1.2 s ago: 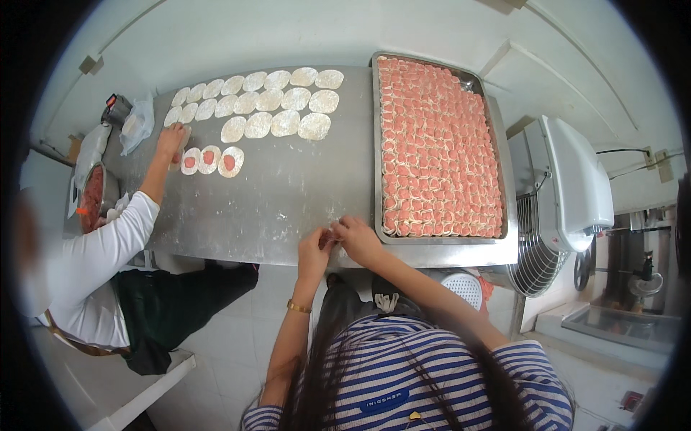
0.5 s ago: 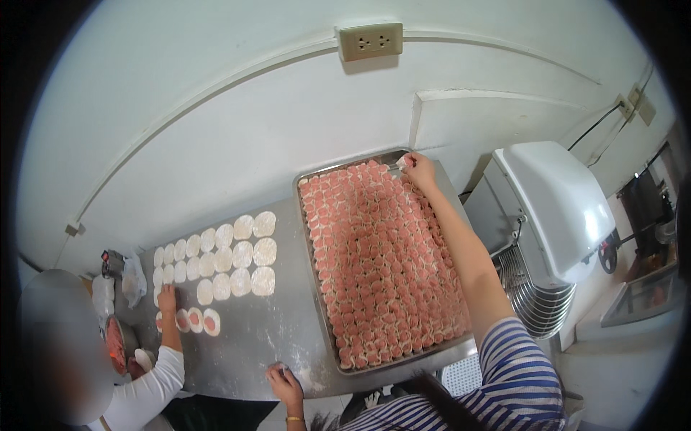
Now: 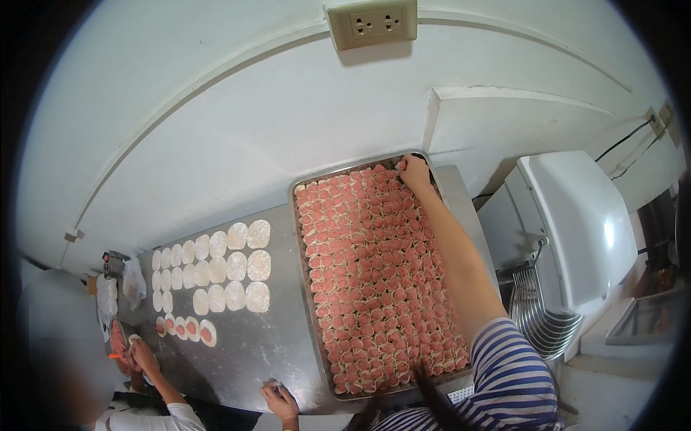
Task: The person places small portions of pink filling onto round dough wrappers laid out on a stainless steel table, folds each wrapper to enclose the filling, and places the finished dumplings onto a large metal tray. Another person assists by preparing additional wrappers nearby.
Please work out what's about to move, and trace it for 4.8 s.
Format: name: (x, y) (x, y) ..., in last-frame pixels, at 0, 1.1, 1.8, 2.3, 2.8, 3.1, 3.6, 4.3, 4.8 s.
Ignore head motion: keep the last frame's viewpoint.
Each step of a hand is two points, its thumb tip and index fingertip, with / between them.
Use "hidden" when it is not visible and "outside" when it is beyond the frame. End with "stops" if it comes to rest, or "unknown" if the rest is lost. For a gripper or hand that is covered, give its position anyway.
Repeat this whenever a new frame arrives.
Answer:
round dough wrapper with pink filling: (207, 333) (207, 333) (207, 333) (207, 333) (207, 333) (207, 333) (207, 333) (210, 329) (221, 344)
left hand: (280, 387)/(275, 386) (281, 388)/(275, 387) (281, 389)/(275, 388) (281, 388)/(275, 386) (282, 387)/(277, 386) (281, 388)/(277, 387) (283, 388)/(279, 386) (216, 337)/(212, 339) (215, 348)/(218, 337)
right hand: (402, 167)/(402, 165) (399, 166)/(403, 164) (403, 165)/(403, 161) (400, 164)/(397, 163) (403, 163)/(402, 166) (396, 157)/(393, 168) (387, 165)/(402, 170) (432, 269)/(428, 257) (353, 366)/(351, 356)

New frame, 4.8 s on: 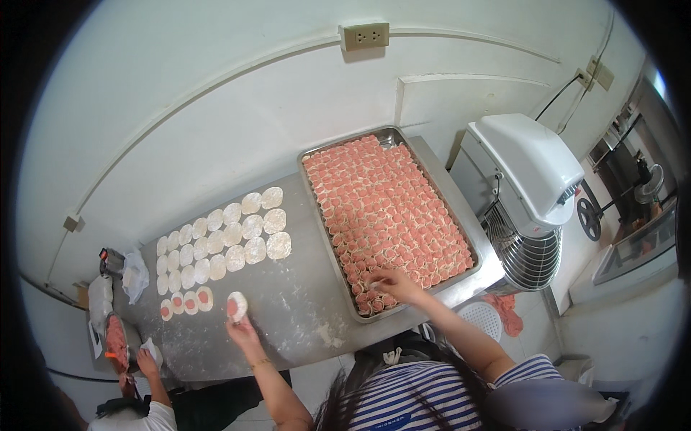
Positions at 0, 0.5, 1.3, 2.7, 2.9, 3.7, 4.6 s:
round dough wrapper with pink filling: (235, 307) (307, 322) (322, 331) (323, 333) (325, 331) stops
left hand: (227, 317)/(230, 307) (295, 332)/(299, 320) (319, 336)/(317, 330) (330, 334)/(322, 328) (332, 335)/(324, 328) (331, 332)/(325, 328) (327, 331)/(322, 323)
right hand: (372, 287)/(368, 280) (319, 313)/(315, 314) (335, 330)/(329, 321) (335, 324)/(327, 322) stops

